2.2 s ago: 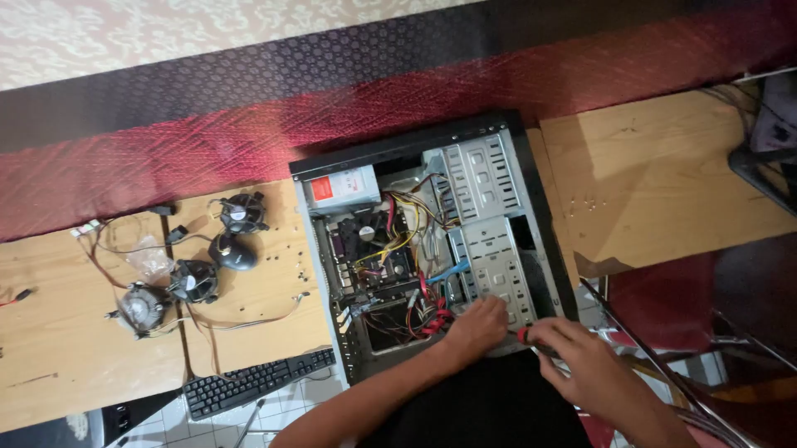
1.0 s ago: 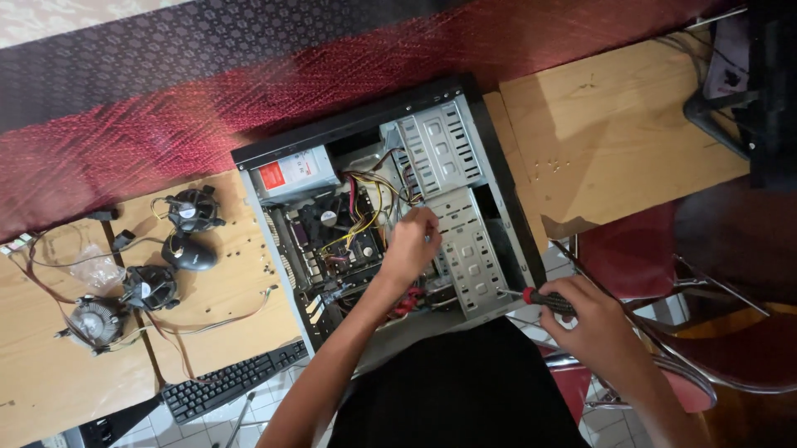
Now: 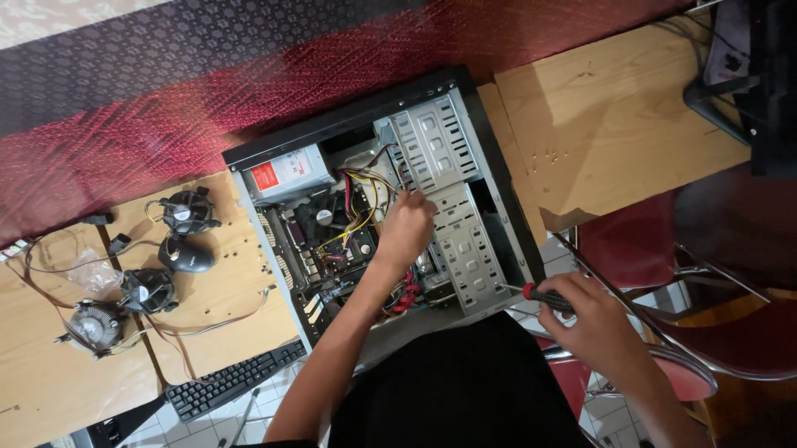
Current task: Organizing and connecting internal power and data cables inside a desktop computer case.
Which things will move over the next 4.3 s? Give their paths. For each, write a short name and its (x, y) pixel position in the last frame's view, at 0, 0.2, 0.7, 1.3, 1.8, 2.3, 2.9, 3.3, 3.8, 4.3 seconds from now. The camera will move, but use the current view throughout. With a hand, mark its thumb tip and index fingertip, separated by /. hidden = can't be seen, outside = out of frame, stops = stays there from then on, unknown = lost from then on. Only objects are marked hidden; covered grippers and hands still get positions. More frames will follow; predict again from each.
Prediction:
left hand: (418, 213)/(428, 217) (424, 225)/(433, 228) (423, 219)/(441, 207) (424, 226)/(439, 216) (424, 224)/(445, 206) (493, 276)/(497, 277) (502, 279)/(499, 277) stops
right hand: (543, 313)/(538, 293) (540, 316)/(534, 296) (537, 316)/(531, 296) (532, 316)/(524, 296) (534, 306)/(533, 286) (537, 305)/(547, 287) (546, 297)/(543, 268) (534, 314)/(537, 281) (544, 306)/(536, 280) (542, 305)/(532, 275)

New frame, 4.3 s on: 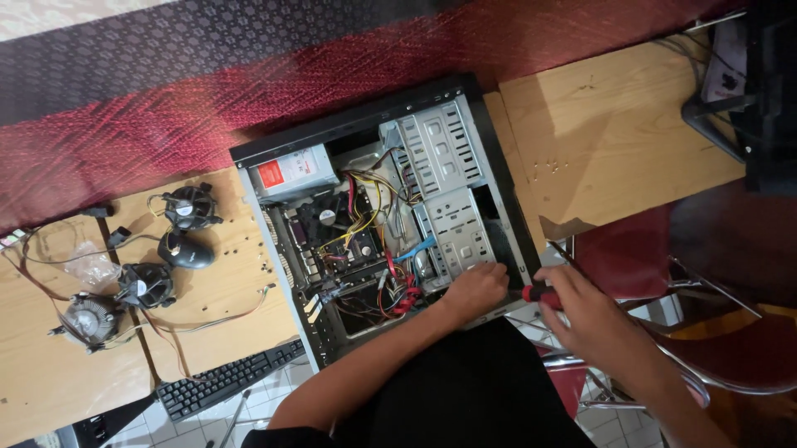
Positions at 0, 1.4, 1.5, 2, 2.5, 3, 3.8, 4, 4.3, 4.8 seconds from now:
red and black screwdriver: (530, 294) (531, 293) (527, 294) (531, 295) (530, 291) (547, 273) (500, 293) (494, 294) (489, 295) (485, 298)
left hand: (503, 287)/(500, 285) (497, 292)/(497, 286) (496, 297)/(497, 291) (497, 294)/(503, 285) (500, 293)/(498, 286) (469, 273)/(468, 268) (446, 211)/(453, 208) (438, 202)/(450, 201) (437, 209)/(454, 204) (456, 222)/(469, 209)
right hand: (542, 311)/(533, 281) (543, 308)/(538, 299) (537, 317)/(535, 296) (540, 308)/(529, 289) (548, 307)/(536, 284) (567, 305)/(567, 274) (503, 306)/(504, 289) (494, 315)/(505, 286) (490, 315)/(496, 292) (488, 315)/(485, 299)

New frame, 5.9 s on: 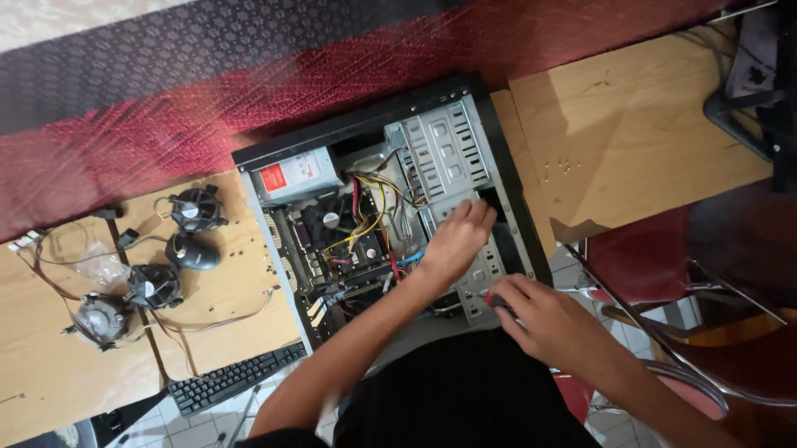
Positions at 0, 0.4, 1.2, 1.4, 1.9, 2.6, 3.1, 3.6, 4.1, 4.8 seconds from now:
left hand: (475, 230)/(487, 218) (463, 294)/(472, 287) (469, 286)/(468, 281) (470, 289)/(471, 284) (472, 292)/(470, 285) (471, 295)/(471, 289) (474, 297)/(472, 287) (472, 289)/(470, 282) stops
right hand: (499, 314)/(489, 298) (496, 325)/(490, 297) (494, 332)/(487, 296) (508, 327)/(490, 291) (495, 324)/(485, 294) (499, 318)/(490, 284) stops

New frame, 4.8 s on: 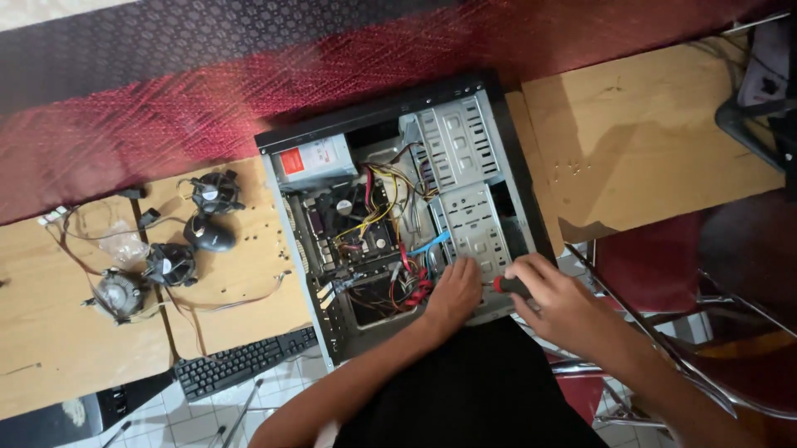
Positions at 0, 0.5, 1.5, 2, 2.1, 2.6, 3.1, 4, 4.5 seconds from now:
red and black screwdriver: (502, 285) (530, 283) (513, 255) (588, 184) (580, 192) hidden hidden (557, 230) (504, 273)
left hand: (479, 280)/(475, 272) (489, 284)/(491, 277) (426, 252)/(425, 240) (469, 240)/(468, 238) (470, 236)/(474, 232) (464, 238)/(470, 228) (436, 282)/(438, 277) (469, 232)/(475, 224) (448, 234)/(450, 222)
right hand: (508, 294)/(503, 275) (550, 306)/(541, 279) (537, 264)/(547, 250) (592, 205)/(602, 206) (580, 212)/(591, 212) (542, 224)/(534, 224) (538, 232)/(533, 215) (551, 254)/(562, 234) (508, 297)/(510, 275)

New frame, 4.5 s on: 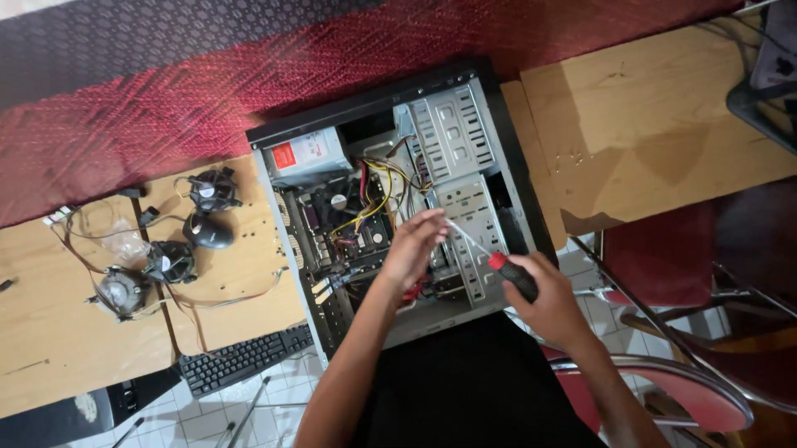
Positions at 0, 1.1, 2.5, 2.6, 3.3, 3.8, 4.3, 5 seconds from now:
red and black screwdriver: (498, 261) (490, 273) (502, 305) (499, 304) (505, 301) (498, 305) stops
left hand: (441, 223)/(444, 211) (426, 236)/(432, 226) (450, 297)/(451, 292) stops
right hand: (503, 286)/(505, 264) (501, 296)/(496, 270) (518, 327)/(520, 305) (512, 332)/(513, 306) (528, 323)/(510, 294) (516, 338)/(493, 299) (495, 330)/(495, 299) (504, 332)/(499, 292)

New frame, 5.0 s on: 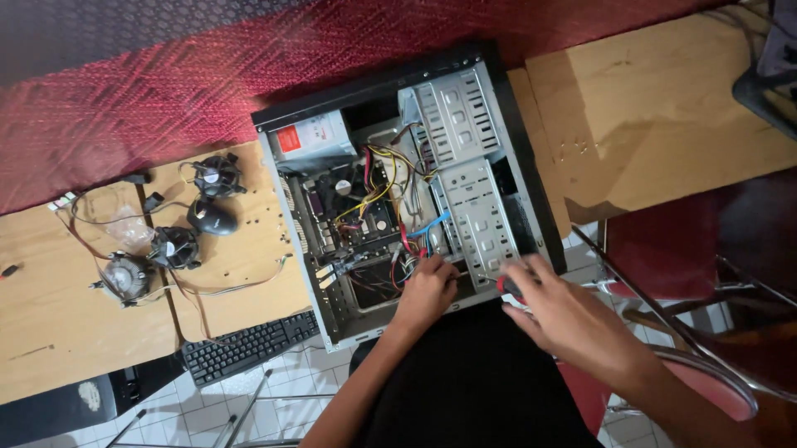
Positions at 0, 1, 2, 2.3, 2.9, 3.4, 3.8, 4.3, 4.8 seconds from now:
red and black screwdriver: (504, 285) (502, 282) (501, 284) (502, 282) (505, 279) (505, 284) (510, 287) (515, 287) (546, 258)
left hand: (453, 281)/(455, 274) (453, 280)/(454, 275) (454, 280)/(455, 274) (453, 278)/(456, 274) (453, 278)/(455, 273) (454, 255)/(450, 260) (484, 173)/(487, 164) (489, 172)/(492, 171) (467, 224)/(469, 217)
right hand: (508, 311)/(504, 272) (512, 309)/(499, 275) (509, 301)/(503, 274) (508, 290)/(507, 260) (513, 283)/(515, 268) (517, 302)/(500, 290) (518, 304)/(515, 286) (522, 303)/(524, 285) (562, 292)/(575, 266)

